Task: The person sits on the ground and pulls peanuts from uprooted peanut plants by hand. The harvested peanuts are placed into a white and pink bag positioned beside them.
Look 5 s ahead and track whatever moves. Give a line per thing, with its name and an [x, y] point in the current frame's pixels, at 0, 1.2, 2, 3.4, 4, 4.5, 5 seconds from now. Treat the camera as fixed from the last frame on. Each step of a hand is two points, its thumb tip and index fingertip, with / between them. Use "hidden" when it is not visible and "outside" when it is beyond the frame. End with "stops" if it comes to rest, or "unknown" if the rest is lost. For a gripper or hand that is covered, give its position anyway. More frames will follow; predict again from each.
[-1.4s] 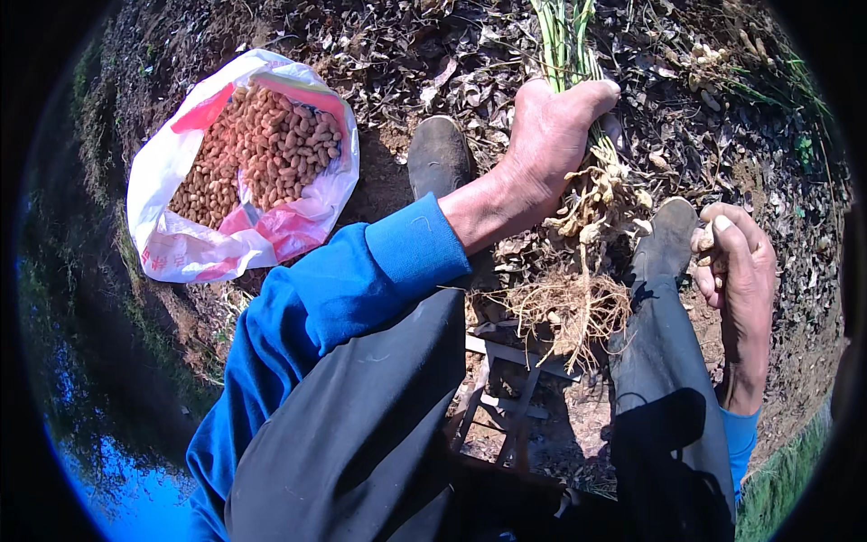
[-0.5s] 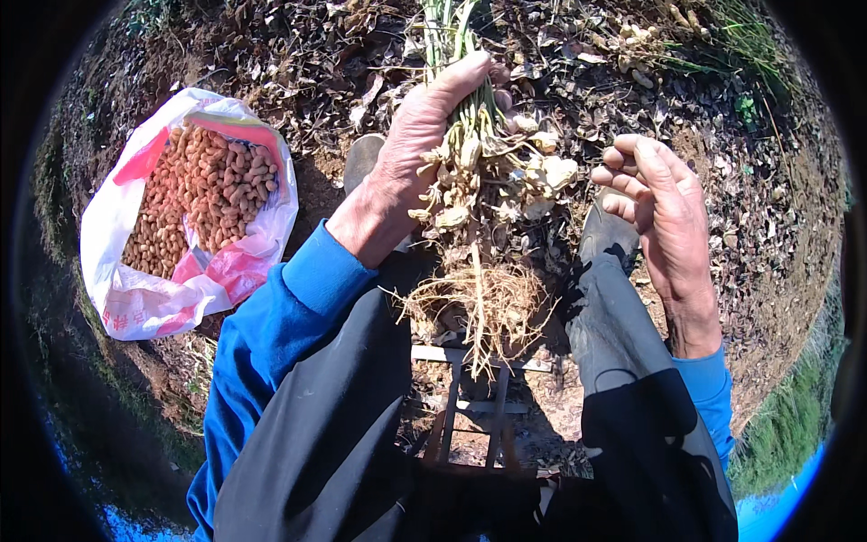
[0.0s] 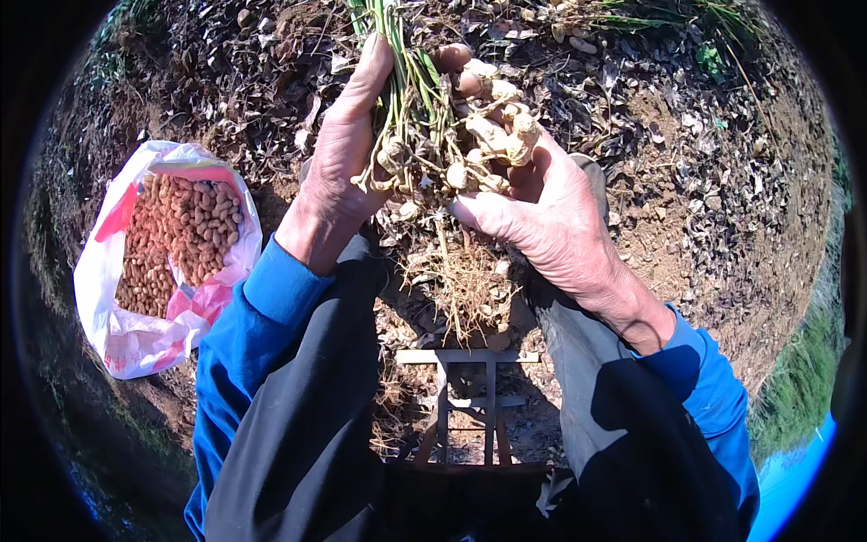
uprooted peanut plant: [427, 146] [434, 156] [438, 173] [435, 182] [422, 182] [438, 191] [413, 182]
handful of peanuts: hidden hidden hidden [526, 157] [515, 185] [507, 177] [546, 191]
left hand: [366, 42]/[452, 38] [428, 96]/[455, 107] [441, 105]/[458, 125] [456, 122]/[449, 118] [436, 118]/[432, 112] [457, 120]/[458, 121] [416, 111]/[416, 119]
right hand: [462, 197]/[468, 122] [487, 179]/[486, 154] [494, 175]/[482, 175] [497, 155]/[499, 159] [519, 164]/[503, 166] [487, 189]/[493, 181] [545, 155]/[524, 152]

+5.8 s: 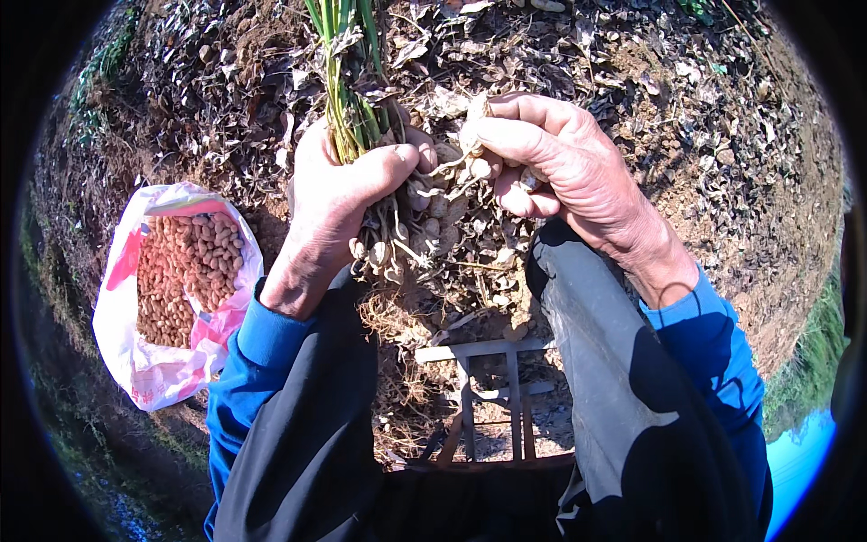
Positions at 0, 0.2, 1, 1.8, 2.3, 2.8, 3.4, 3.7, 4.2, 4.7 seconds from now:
uprooted peanut plant: [383, 190] [388, 192] [393, 214] [389, 219] [388, 219] [361, 207] [361, 207] [397, 213] [396, 187] [370, 191]
handful of peanuts: [526, 176] [525, 177] [505, 151] [508, 222] [505, 193] [533, 163] [483, 187] [490, 148] [501, 82] hidden
left hand: [411, 149]/[411, 134] [425, 156]/[419, 133] [424, 150]/[421, 148] [428, 170]/[419, 161] [418, 162]/[426, 167] [340, 114]/[348, 154] [362, 121]/[380, 150] [421, 140]/[406, 161] [407, 146]/[406, 145] [366, 131]/[385, 139]
right hand: [485, 123]/[470, 136] [484, 133]/[467, 136] [516, 83]/[509, 108] [463, 171]/[457, 200] [474, 138]/[488, 179] [480, 145]/[479, 149] [459, 191]/[454, 169] [489, 167]/[491, 151] [472, 45]/[460, 49] [559, 71]/[536, 77]

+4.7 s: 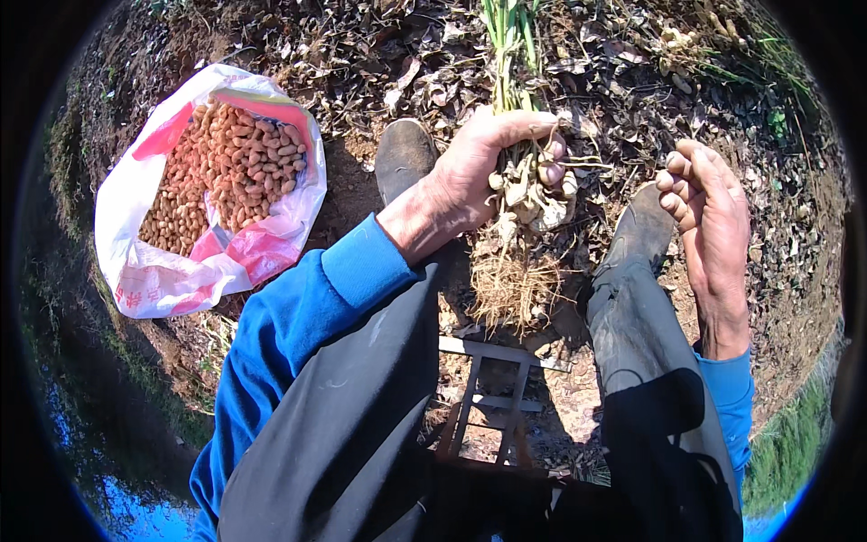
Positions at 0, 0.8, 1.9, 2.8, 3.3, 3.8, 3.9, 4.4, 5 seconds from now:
uprooted peanut plant: [522, 169] [548, 169] [548, 181] [527, 181] [544, 175] [554, 177] [554, 173] [565, 173] [542, 160]
handful of peanuts: hidden hidden [626, 216] [627, 221] [608, 207] [626, 206] [630, 204] [650, 195] [644, 196]
left hand: [547, 118]/[555, 133] [561, 86]/[577, 109] [561, 102]/[570, 117] [537, 99]/[547, 116] [549, 81]/[563, 108] [538, 72]/[570, 115] [535, 71]/[568, 113] [572, 69]/[572, 89] [539, 57]/[549, 76]
right hand: [696, 152]/[674, 145] [605, 210]/[613, 158] [594, 208]/[587, 174] [611, 200]/[634, 196] [575, 212]/[573, 199] [595, 208]/[596, 200] [596, 201]/[597, 198] [615, 177]/[611, 179] [622, 201]/[607, 179]

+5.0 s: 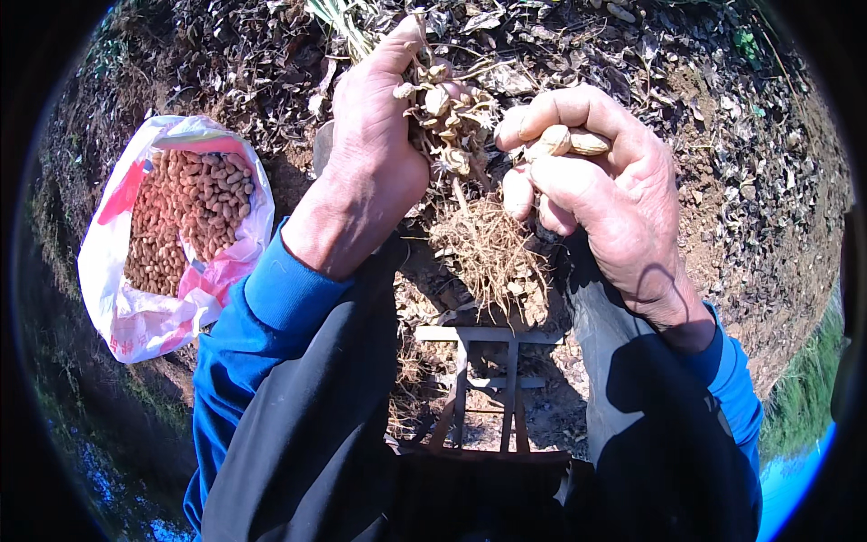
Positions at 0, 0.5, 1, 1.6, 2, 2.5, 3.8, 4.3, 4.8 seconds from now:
uprooted peanut plant: [447, 129] [460, 134] [457, 127] [462, 137] [415, 140] [424, 150] [404, 166] [407, 156] [435, 148]
handful of peanuts: [569, 142] [530, 164] [566, 161] [590, 152] [577, 154] [545, 129] hidden [536, 132] [527, 87]
left hand: [411, 18]/[432, 35] [432, 19]/[451, 30] [422, 14]/[455, 23] [445, 40]/[453, 62] [392, 33]/[395, 68] [410, 35]/[428, 69] [407, 21]/[454, 55] [418, 27]/[448, 77] [454, 77]/[469, 89]
right hand: [539, 155]/[516, 132] [487, 182]/[487, 139] [515, 168]/[513, 145] [527, 135]/[528, 141] [569, 114]/[544, 103] [495, 142]/[492, 119] [480, 187]/[469, 188] [521, 128]/[539, 126] [514, 24]/[488, 47]

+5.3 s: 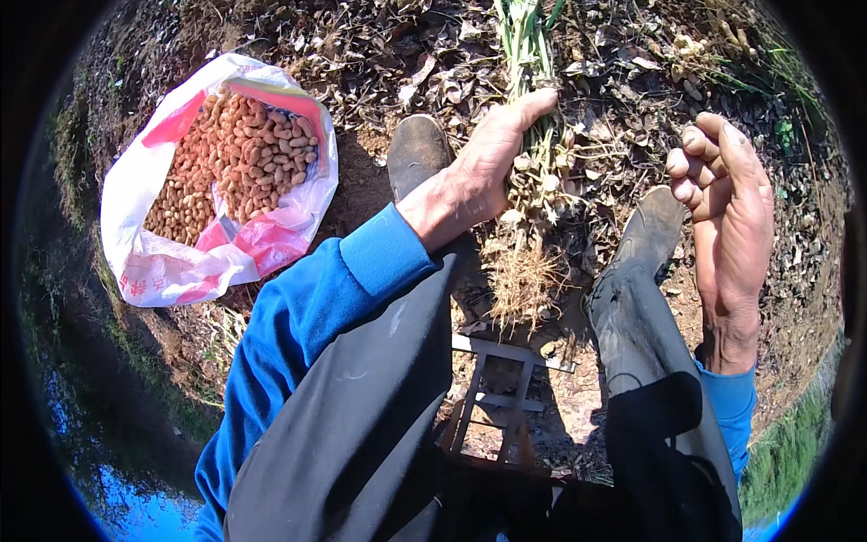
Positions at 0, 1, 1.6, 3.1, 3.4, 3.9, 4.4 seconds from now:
uprooted peanut plant: [535, 169] [552, 170] [535, 179] [527, 181] [518, 182] [512, 185] [525, 186]
handful of peanuts: hidden hidden [634, 178] [608, 222] [628, 215] [659, 206] [604, 227]
left hand: [550, 93]/[574, 109] [551, 57]/[605, 88] [557, 82]/[578, 105] [536, 61]/[592, 89] [533, 58]/[589, 84] [524, 60]/[587, 90] [517, 56]/[593, 80]
right hand: [723, 132]/[684, 123] [605, 189]/[587, 193] [643, 163]/[628, 157] [606, 172]/[574, 194] [590, 186]/[561, 183] [637, 173]/[619, 184] [596, 168]/[571, 203]

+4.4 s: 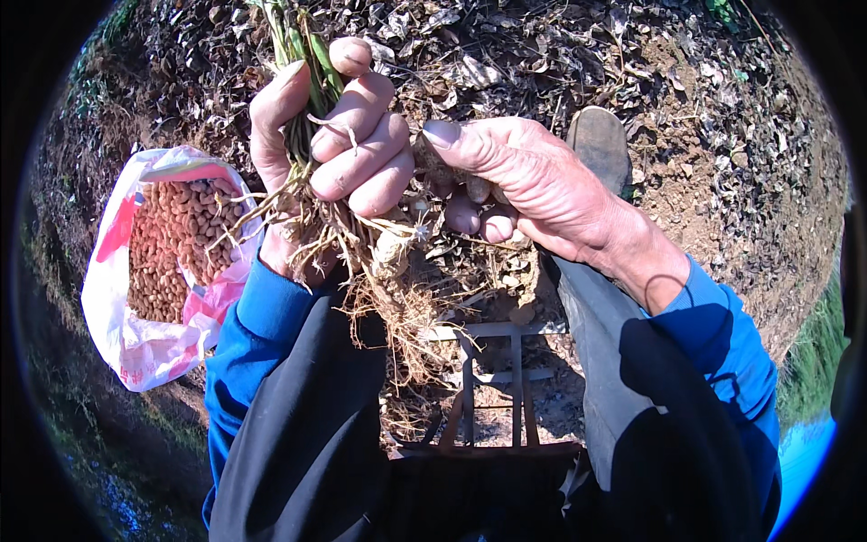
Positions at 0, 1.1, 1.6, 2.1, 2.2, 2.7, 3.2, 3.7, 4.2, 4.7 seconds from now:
uprooted peanut plant: [339, 196] [317, 174] [353, 176] [328, 183] [342, 181] [362, 171] [396, 161] [352, 192] [392, 169] [410, 178]
handful of peanuts: [485, 190] [485, 157] [483, 170] [482, 183] [476, 187] [500, 183] [518, 172] [568, 129] [492, 181] [472, 185]
left hand: [283, 70]/[356, 44] [260, 55]/[298, 47] [286, 45]/[327, 53] [274, 64]/[316, 51] [275, 52]/[325, 36] [304, 27]/[375, 36] [348, 70]/[391, 79] [315, 59]/[356, 102] [340, 46]/[387, 80] [385, 47]/[419, 61]
right hand: [441, 128]/[439, 177] [422, 184]/[408, 149] [456, 126]/[449, 131] [441, 217]/[419, 176] [430, 230]/[410, 178] [454, 214]/[447, 188] [482, 185]/[491, 163] [535, 89]/[528, 106] [461, 195]/[436, 166] [461, 192]/[432, 160]

